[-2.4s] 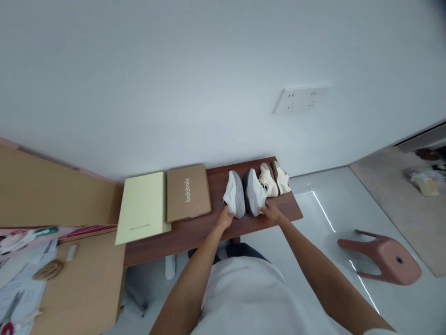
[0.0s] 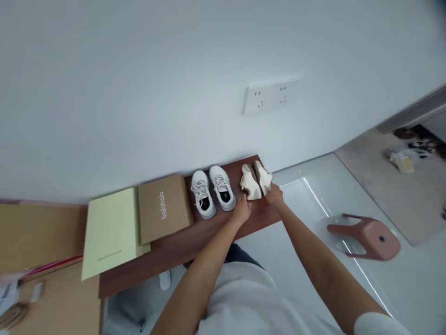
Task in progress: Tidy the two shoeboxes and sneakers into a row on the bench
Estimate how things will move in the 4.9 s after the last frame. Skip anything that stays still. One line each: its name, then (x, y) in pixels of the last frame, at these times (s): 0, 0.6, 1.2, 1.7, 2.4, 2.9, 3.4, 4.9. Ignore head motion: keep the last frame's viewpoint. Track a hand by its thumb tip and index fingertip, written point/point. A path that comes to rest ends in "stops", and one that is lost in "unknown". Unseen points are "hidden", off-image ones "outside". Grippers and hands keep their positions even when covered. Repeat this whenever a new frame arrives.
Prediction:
small cream sneaker: (250, 182) (244, 177) (240, 176) (240, 176) (240, 179) (242, 177) (248, 187) (248, 187)
small cream sneaker: (263, 178) (260, 175) (255, 173) (255, 172) (255, 175) (257, 173) (262, 180) (262, 180)
left hand: (249, 205)/(247, 196) (249, 197)/(249, 188) (245, 190)/(247, 187) (245, 194)/(250, 185) (249, 219)/(244, 203) (247, 191)/(248, 190) (242, 207)/(241, 204) unknown
right hand: (268, 192)/(268, 184) (265, 191)/(263, 185) (259, 187)/(256, 183) (259, 186)/(256, 184) (259, 195)/(264, 185) (263, 183)/(265, 183) unknown

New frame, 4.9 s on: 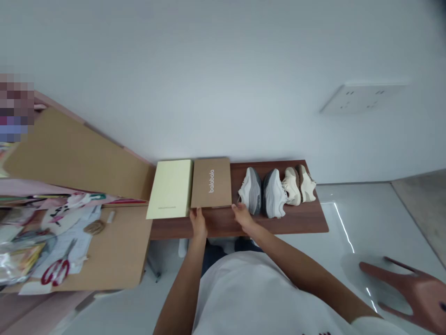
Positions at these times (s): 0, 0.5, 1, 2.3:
brown balabala shoebox: hidden (205, 184) (214, 190) (215, 193)

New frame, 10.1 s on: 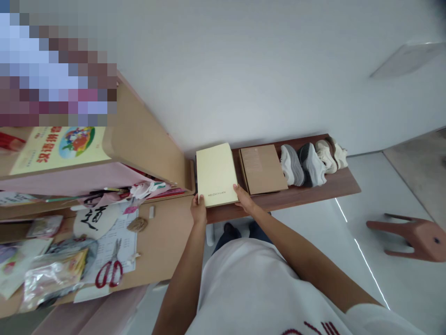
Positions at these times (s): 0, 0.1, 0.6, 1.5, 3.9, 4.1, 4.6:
brown balabala shoebox: (263, 169) (263, 169) (263, 169) (260, 168) (256, 168) (255, 170) (255, 166)
right hand: (234, 186)/(233, 184) (232, 187)/(233, 185) (229, 188)/(229, 187) (273, 181)/(280, 172) (275, 181)/(271, 176) (271, 182)/(268, 177) (270, 177)/(268, 171)

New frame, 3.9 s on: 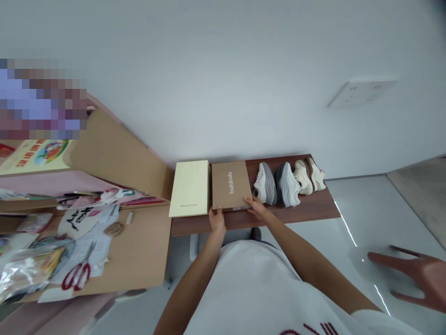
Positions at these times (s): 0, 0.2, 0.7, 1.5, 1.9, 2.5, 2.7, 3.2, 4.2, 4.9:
white sneaker with grey sole: (265, 183) (265, 183) (265, 183) (265, 183) (264, 182) (257, 178) stops
white sneaker with grey sole: (288, 184) (288, 184) (288, 184) (288, 184) (285, 184) (279, 177) stops
small cream sneaker: (302, 178) (302, 178) (302, 178) (302, 178) (302, 178) (302, 178) (302, 178) (302, 178) (297, 168) (293, 170)
small cream sneaker: (316, 175) (316, 175) (316, 175) (316, 175) (316, 175) (316, 175) (316, 175) (316, 175) (316, 168) (310, 168)
right hand: (245, 198)/(244, 193) (242, 199)/(242, 194) (240, 194)/(242, 188) (278, 193)/(275, 190) (291, 201)/(290, 200) (282, 194)/(282, 191) (280, 193)/(280, 192) (294, 187)/(292, 183) (317, 183)/(315, 179) (310, 183)/(308, 179)

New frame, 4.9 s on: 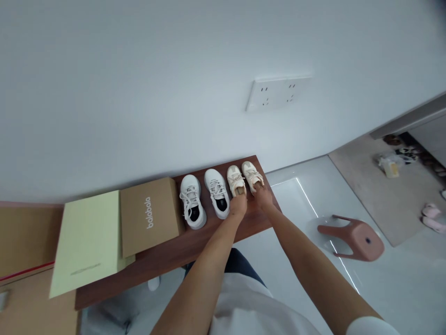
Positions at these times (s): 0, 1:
left hand: (246, 200)/(244, 198) (233, 229)/(236, 224)
right hand: (255, 193)/(253, 188) (252, 203)/(249, 197)

